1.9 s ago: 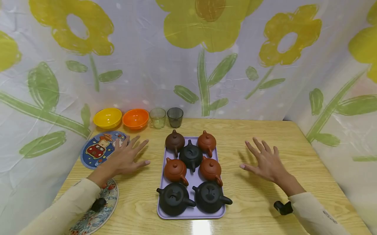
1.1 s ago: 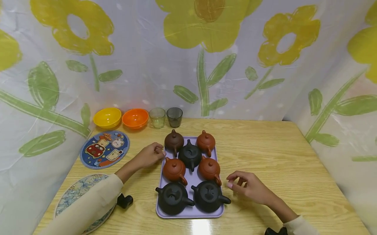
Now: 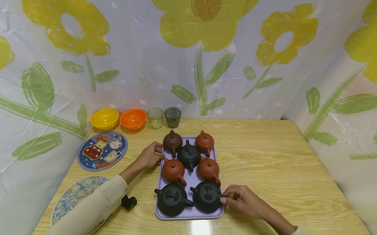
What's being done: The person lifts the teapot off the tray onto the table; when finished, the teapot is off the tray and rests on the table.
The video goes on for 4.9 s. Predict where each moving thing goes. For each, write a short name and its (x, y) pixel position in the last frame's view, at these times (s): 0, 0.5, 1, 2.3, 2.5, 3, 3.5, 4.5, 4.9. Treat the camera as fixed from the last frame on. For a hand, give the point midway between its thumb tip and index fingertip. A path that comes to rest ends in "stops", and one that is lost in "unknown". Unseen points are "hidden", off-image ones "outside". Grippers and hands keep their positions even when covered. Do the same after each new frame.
black clay teapot: (207, 196) (208, 197) (209, 199) (225, 162) (228, 156) (231, 146) (229, 140) stops
right hand: (216, 199) (217, 199) (219, 198) (235, 161) (236, 155) (239, 145) (235, 140) (235, 133) (241, 135)

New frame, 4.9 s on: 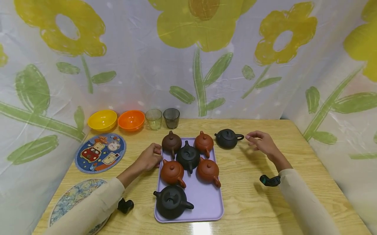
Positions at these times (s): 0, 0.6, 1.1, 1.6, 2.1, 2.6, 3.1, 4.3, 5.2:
red clay teapot: (208, 170) (208, 170) (208, 170) (208, 170) (207, 170) (206, 175) (207, 176) (224, 160) (231, 156)
right hand: (241, 135) (229, 161) (215, 180) (210, 180) (209, 180) (210, 180) (214, 180) (232, 161) (238, 155)

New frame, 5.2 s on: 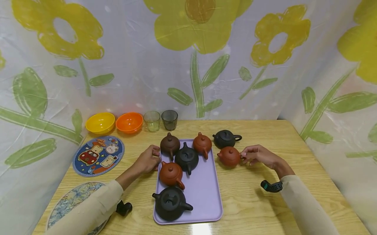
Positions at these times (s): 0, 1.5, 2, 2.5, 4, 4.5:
right hand: (236, 156) (237, 152) (241, 146) (221, 167) (181, 208) (181, 209)

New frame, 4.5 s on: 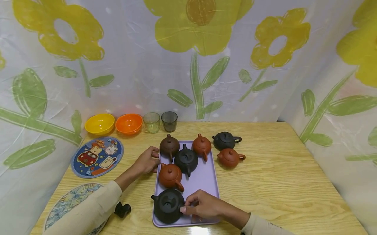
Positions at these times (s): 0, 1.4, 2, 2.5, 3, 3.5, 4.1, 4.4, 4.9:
black clay teapot: (169, 206) (196, 202) (213, 193) (224, 188) (233, 185) (237, 183) stops
right hand: (180, 211) (210, 200) (226, 191) (237, 187) (244, 183) (247, 181) (247, 180) (247, 178) (250, 167)

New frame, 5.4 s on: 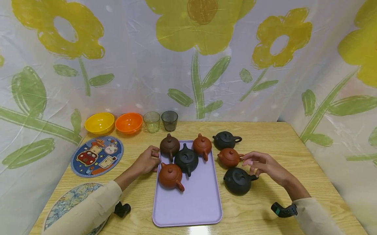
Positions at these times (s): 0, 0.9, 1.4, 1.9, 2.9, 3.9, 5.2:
red clay teapot: (170, 175) (170, 175) (170, 175) (170, 175) (170, 175) (174, 183) (199, 199)
right hand: (241, 160) (200, 174) (189, 180) (181, 184) (174, 186) (180, 191) (213, 203)

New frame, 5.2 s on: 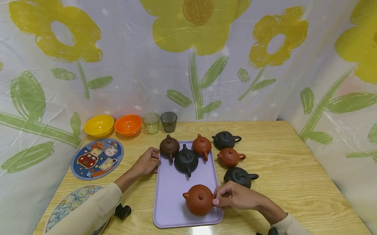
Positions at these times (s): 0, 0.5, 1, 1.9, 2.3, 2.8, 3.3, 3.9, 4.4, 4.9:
red clay teapot: (199, 200) (216, 206) (231, 212) (241, 211) stops
right hand: (213, 203) (231, 209) (245, 212) (254, 209) (253, 208) (254, 198) (249, 185) (219, 170) (196, 159) (189, 164)

